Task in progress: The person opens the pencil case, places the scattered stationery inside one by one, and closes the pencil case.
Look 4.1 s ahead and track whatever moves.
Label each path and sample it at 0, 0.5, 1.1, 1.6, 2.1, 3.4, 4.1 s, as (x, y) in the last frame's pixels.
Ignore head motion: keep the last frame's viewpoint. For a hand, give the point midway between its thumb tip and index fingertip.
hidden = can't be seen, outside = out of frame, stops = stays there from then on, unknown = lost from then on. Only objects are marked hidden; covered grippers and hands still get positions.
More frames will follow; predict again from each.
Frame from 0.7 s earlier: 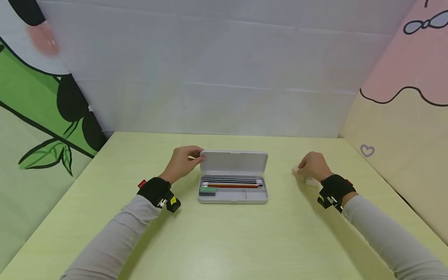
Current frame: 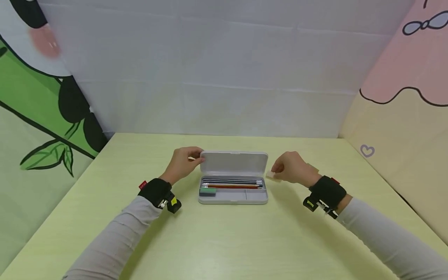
beige eraser: (272, 176) (251, 182) (229, 187) (223, 191) (221, 191) (225, 190) (225, 190)
right hand: (267, 175) (246, 181) (224, 187) (218, 189) (216, 189) (228, 190) (294, 164)

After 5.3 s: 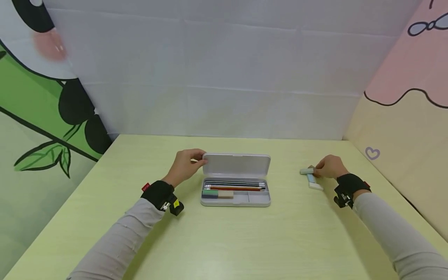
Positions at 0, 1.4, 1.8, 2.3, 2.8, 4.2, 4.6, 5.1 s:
brown and olive eraser: (315, 170) (289, 171) (274, 172) (252, 183) (241, 191) (239, 193) (239, 194) (243, 194)
right hand: (307, 171) (284, 171) (269, 173) (246, 183) (236, 190) (235, 193) (234, 194) (242, 191)

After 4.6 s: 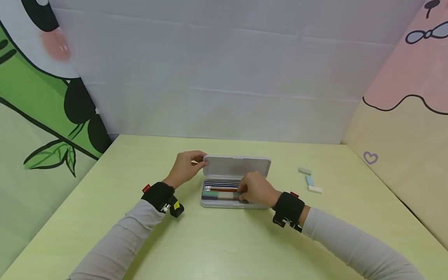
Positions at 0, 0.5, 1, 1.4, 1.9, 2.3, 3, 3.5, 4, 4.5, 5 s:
pale green eraser: (305, 171) (305, 171) (305, 171) (305, 171) (306, 170) (303, 169) (275, 180) (261, 190) (257, 194) stops
right hand: (233, 196) (241, 193) (279, 172) (298, 165) (299, 170) (297, 170) (270, 182) (256, 191) (252, 195) stops

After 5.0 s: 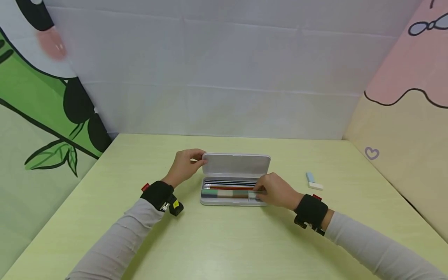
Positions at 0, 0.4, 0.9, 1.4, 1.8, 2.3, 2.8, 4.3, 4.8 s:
light blue eraser: (310, 177) (309, 176) (308, 175) (307, 175) (292, 173) (272, 172) (258, 184) stops
right hand: (249, 194) (272, 178) (299, 177) (300, 176) (285, 173) (265, 174) (252, 186) (252, 186) (284, 174)

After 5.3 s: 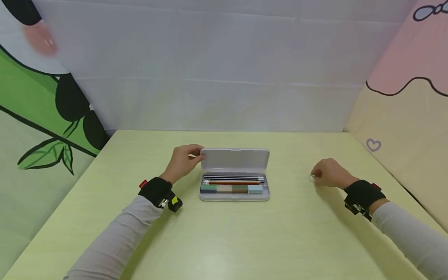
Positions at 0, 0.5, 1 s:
white eraser: (314, 179) (304, 179) hidden

